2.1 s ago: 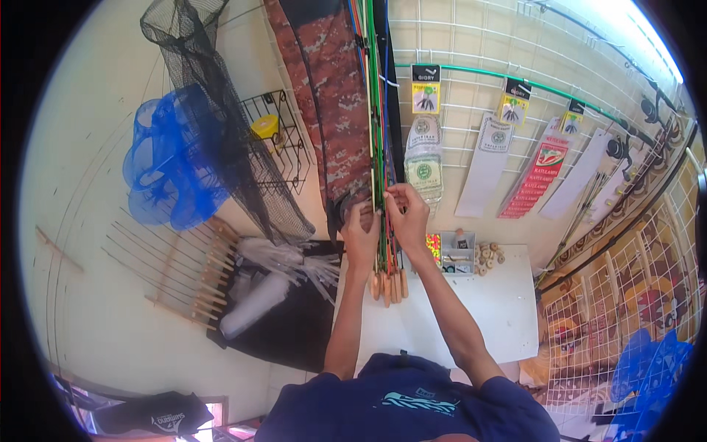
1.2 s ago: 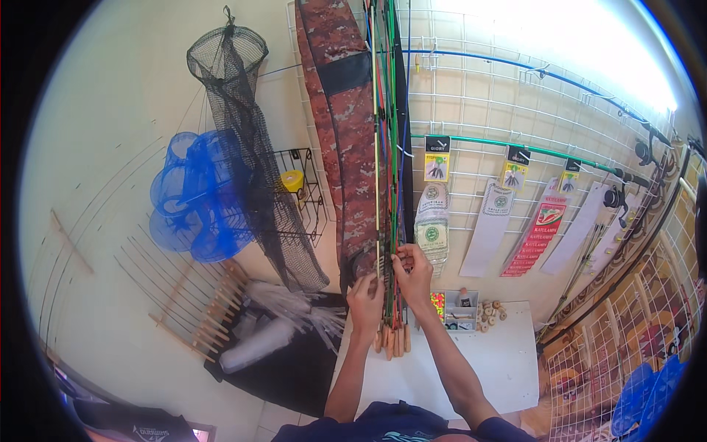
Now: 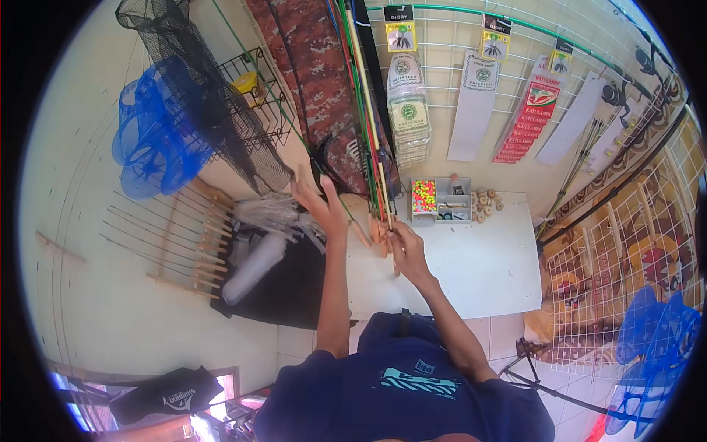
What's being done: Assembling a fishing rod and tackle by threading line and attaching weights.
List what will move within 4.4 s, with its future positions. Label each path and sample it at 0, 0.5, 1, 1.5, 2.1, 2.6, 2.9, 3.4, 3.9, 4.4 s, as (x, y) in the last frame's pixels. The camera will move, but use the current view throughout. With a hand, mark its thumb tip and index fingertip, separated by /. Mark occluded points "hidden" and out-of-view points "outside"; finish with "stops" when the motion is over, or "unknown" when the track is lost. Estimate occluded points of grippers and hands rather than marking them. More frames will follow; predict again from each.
pale yellow fishing rod with wooden handle: (378, 156) (408, 152) (405, 151) (405, 150) (434, 150) (457, 136) (490, 142) (511, 140) (523, 136) (522, 134)
green fishing rod with wooden handle: (278, 104) (276, 118) (328, 103) (330, 106) (341, 106) (343, 112) stops
left hand: (335, 178)/(315, 166) (327, 174)/(315, 164) (351, 171)/(340, 161) (354, 171)/(341, 162) (360, 171)/(345, 161) (391, 192)/(368, 181) (450, 226)/(445, 204) (481, 220)/(482, 201) (492, 208)/(488, 199) (491, 208)/(486, 196)
right hand: (393, 234)/(387, 226) (400, 233)/(396, 227) (398, 232)/(395, 226) (400, 233)/(397, 229) (409, 235)/(408, 227) (439, 236)/(437, 222) (461, 238)/(459, 220) (481, 234)/(479, 221) (490, 226)/(489, 212) (485, 228)/(485, 212)

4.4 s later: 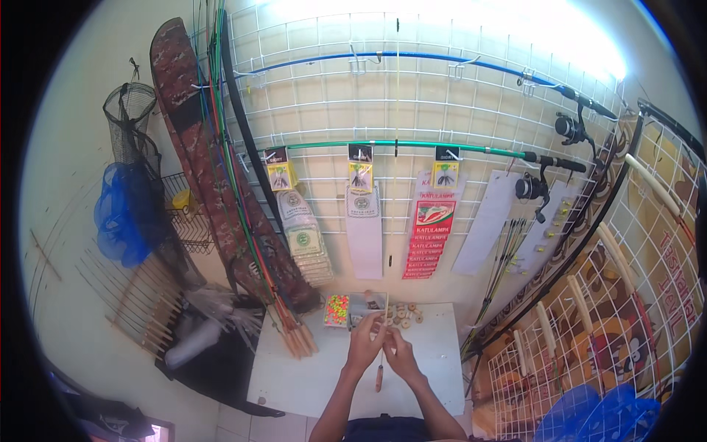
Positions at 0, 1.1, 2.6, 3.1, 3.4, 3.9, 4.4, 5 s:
small wooden spool of fishing line: hidden hidden (403, 364) (396, 371) (397, 373) (397, 373) (399, 375) (397, 382)
left hand: (385, 325)/(381, 314) (393, 389)/(367, 363) (400, 387)/(398, 373) (398, 379)/(398, 362) (394, 381)/(397, 366) (394, 379)/(398, 367) (394, 379)/(399, 370) (389, 380)/(400, 377)
right hand: (385, 343)/(386, 327) (427, 359)/(422, 352) (401, 365)/(402, 358) (404, 372)/(403, 366) (406, 373)/(404, 371) (409, 377)/(410, 371) (409, 379)/(411, 370) (409, 380)/(410, 377)

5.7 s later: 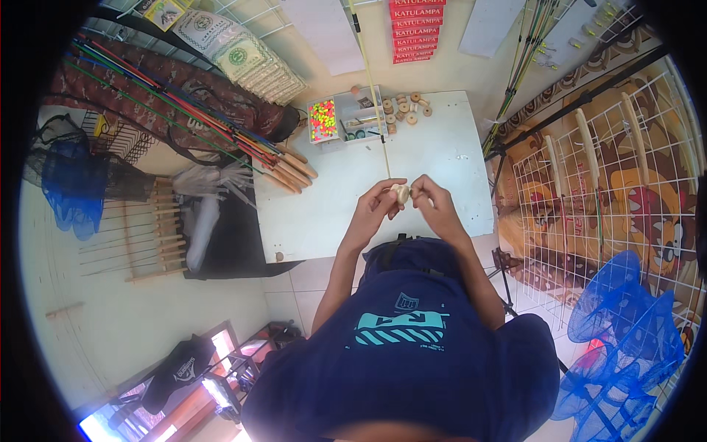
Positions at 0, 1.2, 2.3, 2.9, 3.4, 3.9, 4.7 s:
small wooden spool of fishing line: (401, 193) (377, 185) (384, 188) (387, 193) stops
small rubber band: hidden (411, 206) (418, 163) stops
left hand: (395, 192)/(405, 183) (366, 182)/(380, 181) (393, 200)/(377, 181) (393, 204)/(382, 191) stops
right hand: (417, 194)/(417, 196) (415, 201)/(415, 201) (401, 197)/(403, 188) (399, 197)/(406, 189) (400, 200)/(403, 188) (399, 197)/(405, 190) (399, 201)/(405, 194)

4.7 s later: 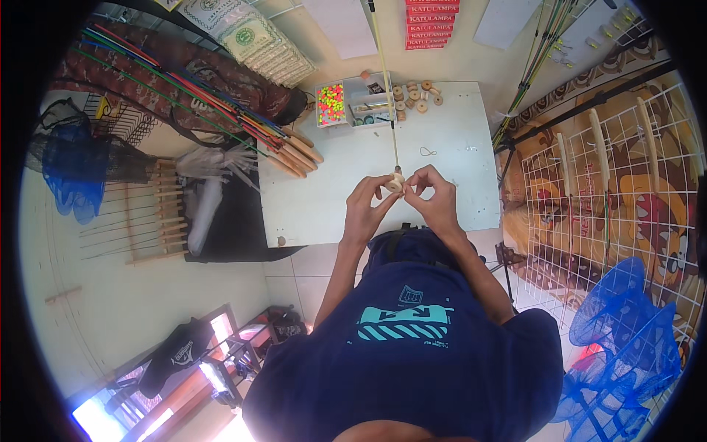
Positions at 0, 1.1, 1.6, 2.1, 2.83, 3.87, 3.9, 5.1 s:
small wooden spool of fishing line: (394, 183) (377, 180) (382, 185) (384, 192) (375, 186) (368, 186) (367, 186) (345, 194)
left hand: (399, 196)/(391, 179) (375, 183)/(377, 172) (386, 197)/(378, 177) (387, 203)/(380, 187) (384, 197)/(377, 174) (377, 196)/(368, 184) (376, 195)/(367, 184) (355, 199)/(345, 188)
right hand: (406, 189)/(412, 183) (419, 182)/(413, 175) (402, 193)/(399, 181) (399, 203)/(397, 197) (400, 198)/(400, 193) (418, 183)/(419, 182) (418, 182)/(419, 181) (519, 146)/(519, 145)

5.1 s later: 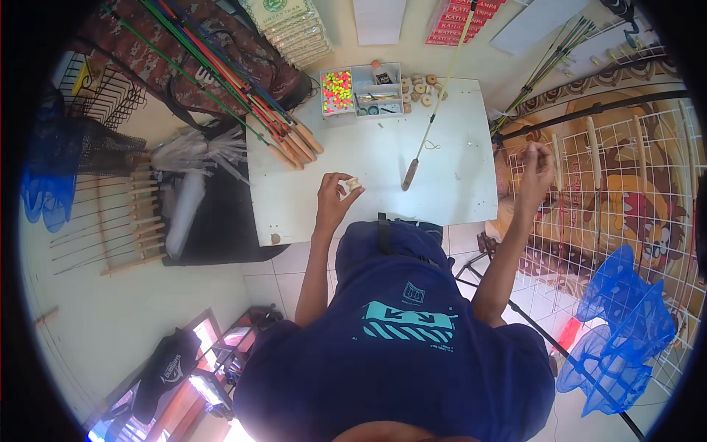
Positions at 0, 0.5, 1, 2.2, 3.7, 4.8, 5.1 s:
small wooden spool of fishing line: (352, 186) (338, 191) (341, 202) hidden (375, 201) hidden hidden
left hand: (362, 191)/(351, 180) (348, 196)/(337, 186) (352, 205)/(342, 197) (414, 181)/(411, 156) (396, 178)/(394, 158) (404, 173)/(399, 170) (402, 172)/(400, 176)
right hand: (532, 147)/(530, 146) (574, 142)/(574, 141) (579, 142)/(579, 141) (434, 165)/(422, 159) (411, 186)/(413, 179) (417, 177)/(423, 175) (415, 177)/(424, 175)

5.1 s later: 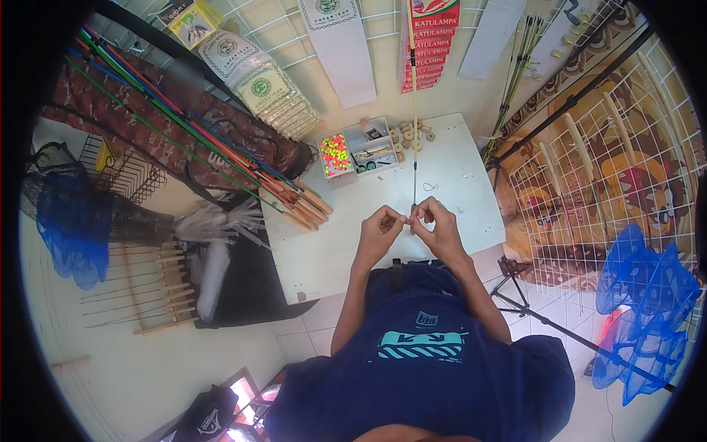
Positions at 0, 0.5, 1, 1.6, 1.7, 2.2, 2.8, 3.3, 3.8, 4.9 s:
left hand: (402, 218)/(402, 223) (406, 211)/(406, 209) (396, 174)/(402, 177) (402, 165)/(407, 170) (402, 165)/(407, 170) (404, 164)/(409, 171) (405, 164)/(410, 168) stops
right hand: (413, 221)/(421, 217) (414, 214)/(422, 214) (423, 214)/(426, 211) (423, 214)/(429, 214) (424, 215)/(428, 214) (423, 216)/(428, 214) (423, 214)/(428, 212) (421, 184)/(424, 172) (416, 172)/(417, 159) (426, 160)/(426, 158)

